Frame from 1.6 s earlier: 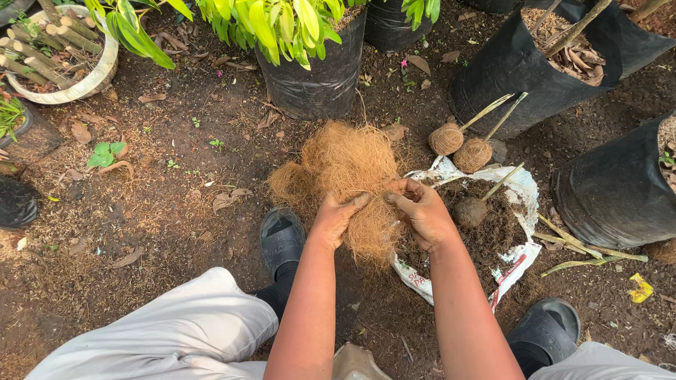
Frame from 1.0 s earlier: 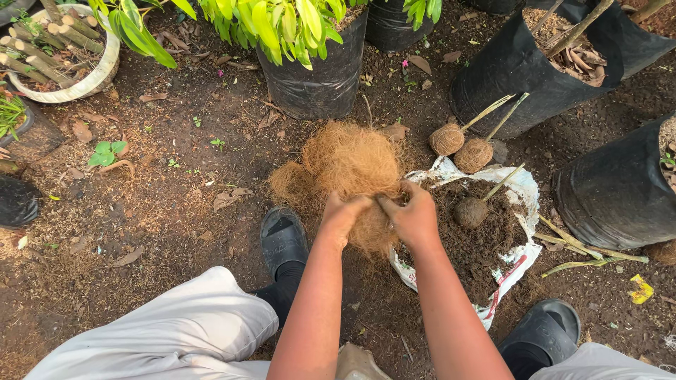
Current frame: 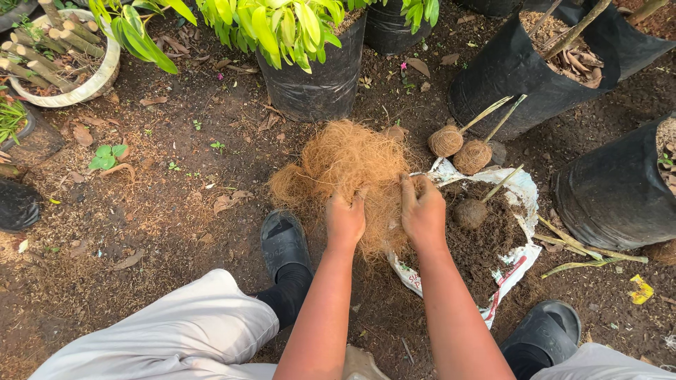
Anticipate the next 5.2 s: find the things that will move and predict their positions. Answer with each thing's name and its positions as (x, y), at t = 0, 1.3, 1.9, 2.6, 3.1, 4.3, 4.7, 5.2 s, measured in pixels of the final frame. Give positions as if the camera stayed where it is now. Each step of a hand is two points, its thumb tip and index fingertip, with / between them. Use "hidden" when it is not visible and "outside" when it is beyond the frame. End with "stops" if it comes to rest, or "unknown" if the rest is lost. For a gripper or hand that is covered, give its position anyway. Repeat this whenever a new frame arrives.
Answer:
bunch of brown coconut fiber: (367, 185) (345, 167) (346, 169) (341, 175) (353, 183) (385, 193) (380, 182) (379, 190)
left hand: (364, 190)/(353, 181) (362, 182)/(355, 175) (364, 185)/(352, 171) (359, 185)/(339, 188) (372, 199)/(362, 186) (373, 185)/(362, 181) (367, 179)/(346, 163) (367, 198)/(351, 177)
right hand: (405, 183)/(407, 190) (389, 205)/(397, 185) (377, 224)/(393, 184) (417, 203)/(414, 177) (396, 201)/(392, 192) (405, 189)/(407, 182) (403, 187)/(406, 181) (398, 194)/(409, 173)

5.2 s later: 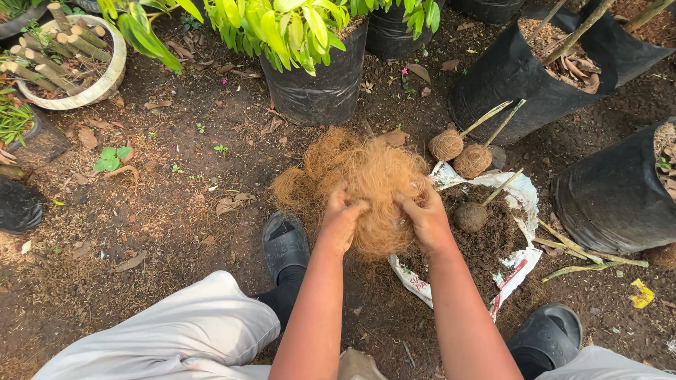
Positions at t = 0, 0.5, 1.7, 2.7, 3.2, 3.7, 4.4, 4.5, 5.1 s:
bunch of brown coconut fiber: (380, 193) (379, 197) (372, 217) (380, 217) (387, 213) (387, 164) (414, 174) (413, 173) (399, 170)
soil ball with green stem cutting: (471, 216) (471, 216) (471, 216) (471, 216) (471, 216) (471, 216) (485, 198) (487, 199) (501, 176)
left hand: (368, 201)/(352, 180) (358, 180)/(338, 170) (373, 197)/(355, 182) (340, 191)/(336, 193) (374, 200)/(372, 194) (366, 162)/(375, 160) (402, 170)/(405, 168) (400, 171)/(403, 172) (402, 177)/(395, 172)
right hand: (399, 197)/(409, 176) (402, 190)/(402, 180) (385, 198)/(382, 189) (404, 204)/(394, 198) (429, 204)/(408, 166) (477, 214)/(483, 219) (453, 211)/(480, 223) (455, 211)/(480, 222) (489, 192)/(483, 180)

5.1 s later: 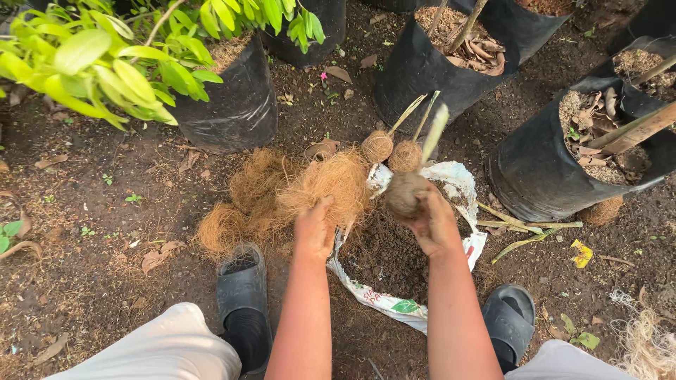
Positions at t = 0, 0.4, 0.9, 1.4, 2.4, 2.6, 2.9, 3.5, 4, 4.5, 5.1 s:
bunch of brown coconut fiber: (330, 188) (330, 184) (350, 186) (363, 187) (333, 180) (333, 179) (338, 179) (349, 183) (368, 181) (351, 193) (344, 187)
soil ball with green stem cutting: (408, 195) (370, 201) (376, 195) (376, 191) (328, 198) (312, 201) (305, 204) (329, 196) (356, 192) (340, 193) (329, 191)
left hand: (333, 196)/(327, 190) (339, 200)/(347, 188) (347, 191)/(348, 170) (361, 184)/(346, 170) (328, 187)/(318, 179) (304, 187)/(305, 181) (285, 191)/(296, 180) (335, 192)/(298, 210) (326, 179)/(342, 168) (352, 202)/(325, 181) (354, 206)/(319, 184)
right hand: (418, 195)/(414, 181) (379, 201)/(385, 175) (373, 203)/(382, 172) (374, 194)/(392, 180) (361, 197)/(347, 185) (409, 187)/(394, 184) (416, 201)/(368, 204) (357, 201)/(354, 187) (384, 188)/(388, 170) (376, 196)/(371, 180) (374, 192)/(380, 178)

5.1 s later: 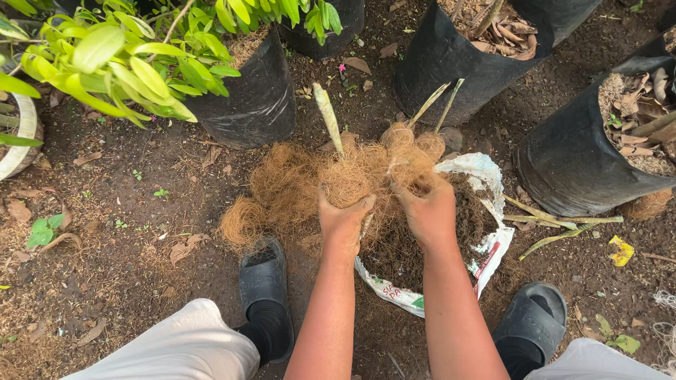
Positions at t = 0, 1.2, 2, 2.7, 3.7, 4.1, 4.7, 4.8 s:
bunch of brown coconut fiber: (361, 179) (338, 180) (287, 203) (304, 193) (322, 179) (351, 186) (371, 191) (370, 190)
soil ball with green stem cutting: (344, 183) (325, 182) (279, 207) (288, 199) (310, 181) (346, 188) (369, 190) (367, 190)
left hand: (371, 199)/(336, 176) (353, 197)/(313, 177) (281, 219)/(287, 213) (308, 210)/(280, 191) (328, 200)/(299, 178) (367, 205)/(334, 176) (378, 222)/(358, 179) (381, 222)/(350, 183)
right hand: (392, 184)/(398, 170) (388, 175)/(378, 177) (464, 171)/(451, 173) (357, 191)/(354, 195) (360, 188)/(358, 187) (384, 207)/(389, 202) (399, 220)/(383, 198) (393, 225)/(371, 201)

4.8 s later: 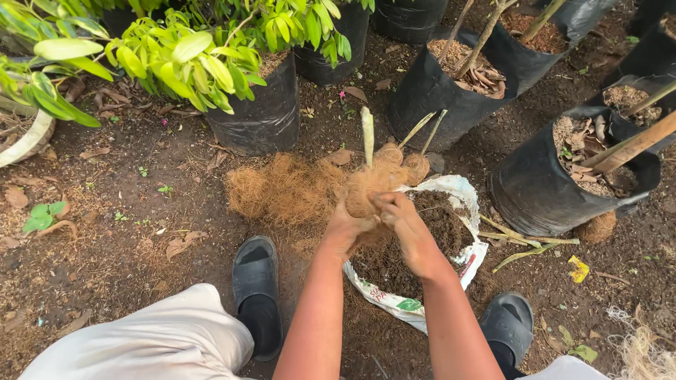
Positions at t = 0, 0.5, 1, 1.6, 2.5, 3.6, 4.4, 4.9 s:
bunch of brown coconut fiber: (370, 190) (376, 200) (389, 215) (466, 161) (479, 145) (479, 137) (513, 135) (541, 144)
soil ball with green stem cutting: (368, 190) (376, 195) (395, 203) (477, 154) (483, 131) (485, 116) (515, 130) (543, 136)
left hand: (377, 220)/(350, 188) (365, 207)/(372, 188) (372, 214)/(393, 207) (440, 161)/(464, 161) (477, 158)/(458, 139) (492, 128)/(465, 106) (516, 145)/(500, 110) (515, 130)/(485, 113)
right hand: (392, 215)/(372, 197) (444, 195)/(441, 185) (413, 211)/(408, 200) (493, 163)/(494, 142) (483, 181)/(506, 125) (512, 152)/(555, 94) (539, 141)/(533, 130) (593, 137)/(566, 120)

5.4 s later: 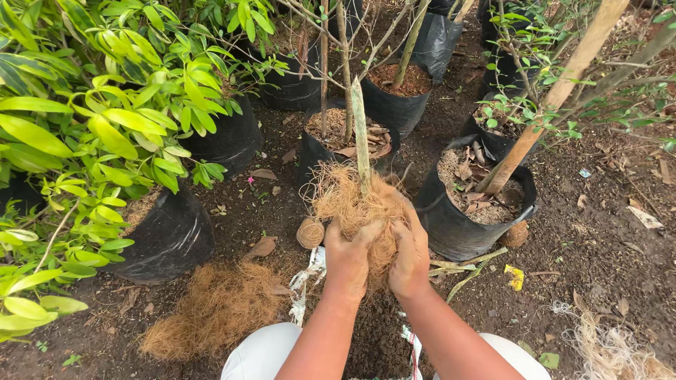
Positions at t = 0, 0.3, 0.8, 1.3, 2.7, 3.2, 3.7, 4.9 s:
bunch of brown coconut fiber: (361, 211) (377, 220) (364, 219) (362, 214) (405, 216) (359, 236) (383, 227) (349, 224)
soil ball with green stem cutting: (368, 213) (379, 216) (374, 212) (375, 211) (404, 208) (354, 225) (383, 215) (344, 214)
left hand: (378, 224)/(363, 201) (371, 218)/(363, 200) (330, 193)/(335, 184) (310, 185)/(315, 180) (246, 230)/(202, 207) (318, 203)/(326, 182) (345, 217)/(348, 210) (351, 215)/(329, 193)
right hand: (399, 223)/(388, 189) (395, 219)/(395, 196) (380, 217)/(379, 196) (381, 218)/(380, 199) (425, 205)/(419, 186) (376, 224)/(365, 194) (406, 205)/(398, 193) (404, 212)/(393, 179)

